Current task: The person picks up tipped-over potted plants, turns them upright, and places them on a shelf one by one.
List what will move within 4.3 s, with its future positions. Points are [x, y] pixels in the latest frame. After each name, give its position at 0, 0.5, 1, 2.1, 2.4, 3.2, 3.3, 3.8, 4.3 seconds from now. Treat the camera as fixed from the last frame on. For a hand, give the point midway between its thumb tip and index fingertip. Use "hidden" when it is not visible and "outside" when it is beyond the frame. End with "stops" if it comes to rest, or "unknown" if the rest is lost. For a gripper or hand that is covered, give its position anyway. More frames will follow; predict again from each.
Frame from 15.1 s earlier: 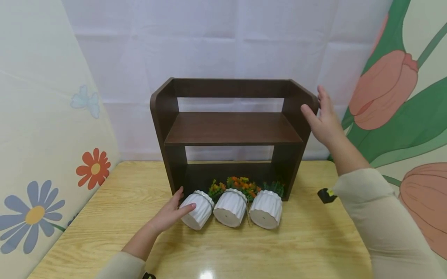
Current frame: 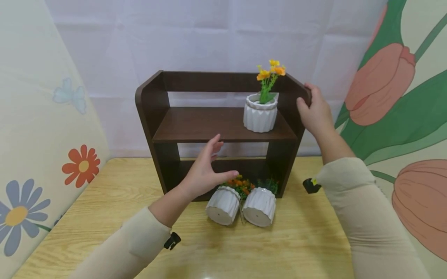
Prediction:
left hand: [222, 153] [219, 170] [217, 180] [220, 194] [219, 196] [215, 197] [214, 197] [210, 201] [208, 206]

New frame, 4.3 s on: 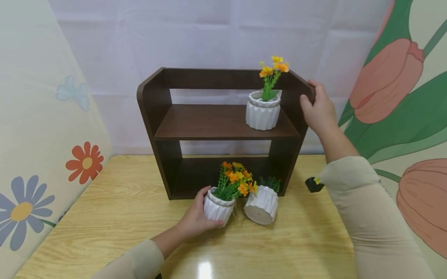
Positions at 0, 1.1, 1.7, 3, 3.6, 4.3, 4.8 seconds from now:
white ribbed pot with yellow and orange flowers: [220, 203] [220, 206] [219, 208] [219, 210] [218, 208] [220, 186] [219, 163]
left hand: [209, 204] [209, 208] [209, 210] [210, 213] [210, 211] [212, 186] [212, 162]

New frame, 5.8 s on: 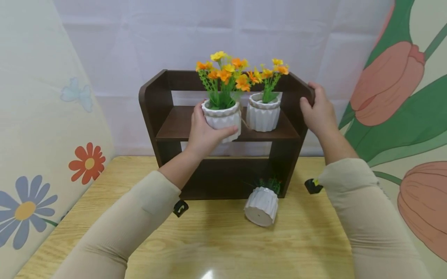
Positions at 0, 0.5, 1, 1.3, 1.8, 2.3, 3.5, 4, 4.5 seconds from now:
left hand: [214, 113] [216, 105] [217, 104] [218, 105] [218, 105] [218, 105] [215, 114] [222, 126] [244, 156]

